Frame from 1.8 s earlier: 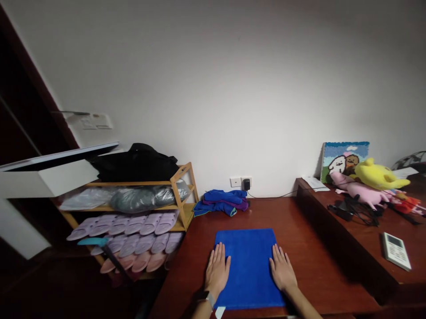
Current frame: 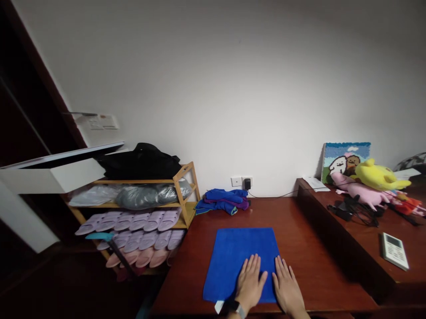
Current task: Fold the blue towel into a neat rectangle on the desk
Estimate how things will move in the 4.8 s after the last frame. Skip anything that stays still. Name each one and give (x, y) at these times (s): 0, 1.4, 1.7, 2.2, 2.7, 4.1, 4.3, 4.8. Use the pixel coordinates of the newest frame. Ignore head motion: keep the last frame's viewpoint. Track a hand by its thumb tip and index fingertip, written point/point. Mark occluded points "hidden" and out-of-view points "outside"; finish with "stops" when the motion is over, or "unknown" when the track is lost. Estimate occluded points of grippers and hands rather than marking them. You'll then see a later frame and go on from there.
left hand: (263, 272)/(260, 255) (251, 255)/(249, 240) (251, 250)/(248, 238) (228, 249)/(222, 238) (228, 250)/(222, 238) (230, 237)/(225, 228) (230, 237)/(225, 228) (249, 244)/(248, 232)
right hand: (273, 274)/(275, 259) (270, 248)/(272, 238) (269, 249)/(271, 238) (267, 243)/(270, 234) (266, 237)/(269, 228) (266, 242)/(269, 232) (267, 247)/(270, 237) (268, 246)/(270, 236)

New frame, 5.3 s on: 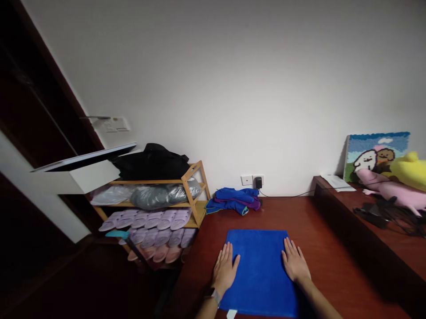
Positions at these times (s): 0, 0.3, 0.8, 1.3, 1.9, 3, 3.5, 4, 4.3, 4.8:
folded blue towel: (260, 269) (260, 269) (260, 269) (260, 269) (256, 261) (294, 212) stops
long blue towel: (232, 194) (232, 194) (232, 194) (232, 194) (232, 194) (232, 194) (232, 194) (230, 198) (228, 194) (221, 169)
left hand: (239, 255)/(233, 242) (239, 256)/(233, 243) (245, 254)/(240, 240) (254, 277)/(248, 259) (198, 261)/(196, 249) (197, 264)/(198, 252) (198, 265)/(198, 252) (200, 267)/(200, 254) (199, 266)/(199, 253) (196, 262)/(196, 250)
right hand: (283, 252)/(286, 240) (283, 254)/(285, 241) (287, 273)/(290, 258) (287, 275)/(290, 259) (246, 282)/(252, 264) (296, 224)/(297, 214) (257, 206)/(253, 204) (245, 201)/(242, 200) (243, 190)/(238, 182) (248, 117)/(247, 85)

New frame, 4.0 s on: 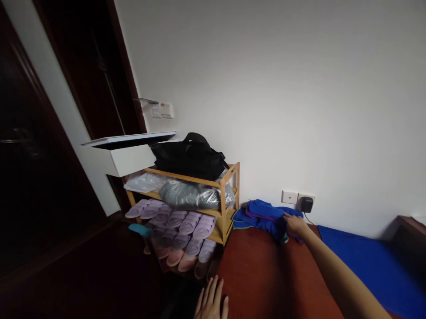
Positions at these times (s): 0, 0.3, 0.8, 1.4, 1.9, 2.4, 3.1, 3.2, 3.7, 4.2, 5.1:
long blue towel: (268, 214) (270, 209) (378, 189) hidden hidden hidden outside outside outside outside outside
left hand: (224, 300)/(224, 279) (223, 298)/(223, 278) (223, 295)/(222, 275) outside outside outside (230, 285)/(222, 267) outside/(226, 313) outside outside (238, 276)/(246, 258)
right hand: (289, 223)/(284, 219) (290, 209)/(282, 196) outside unknown

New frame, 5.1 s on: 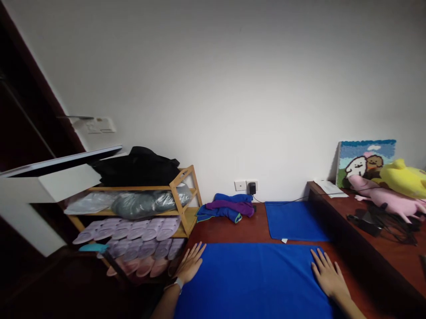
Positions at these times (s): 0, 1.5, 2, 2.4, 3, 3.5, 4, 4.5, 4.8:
left hand: (198, 260)/(205, 245) (209, 256)/(206, 244) stops
right hand: (312, 263)/(312, 250) (297, 254)/(298, 243) (312, 257)/(312, 245) (252, 255)/(252, 241) (309, 260)/(310, 249) (318, 260)/(317, 248) (236, 260)/(239, 246) (318, 255)/(321, 246) (320, 256)/(323, 246)

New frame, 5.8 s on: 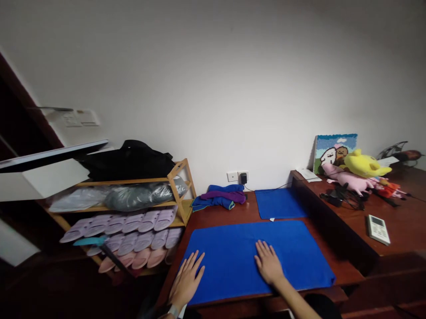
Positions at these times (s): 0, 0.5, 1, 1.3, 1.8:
left hand: (203, 267)/(204, 252) (196, 266)/(198, 255) (192, 259)/(193, 250) (201, 240)/(199, 231) (202, 240)/(200, 230)
right hand: (255, 256)/(256, 243) (314, 256)/(312, 243) (270, 241)/(269, 231) (234, 237)/(235, 228) (290, 230)/(291, 223)

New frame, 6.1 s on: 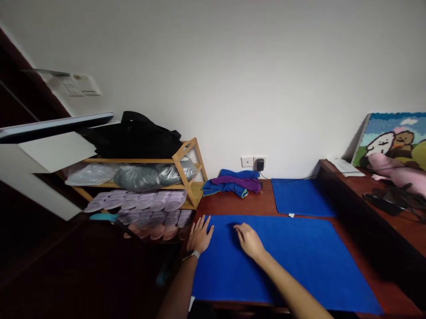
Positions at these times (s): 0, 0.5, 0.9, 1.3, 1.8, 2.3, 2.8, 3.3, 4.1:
right hand: (237, 227)/(232, 225) (316, 228)/(320, 219) (309, 226)/(309, 218) (238, 229)/(240, 217) (324, 231)/(322, 220) (261, 222)/(262, 212) (303, 228)/(304, 218) (308, 223)/(306, 214) (320, 229)/(322, 221)

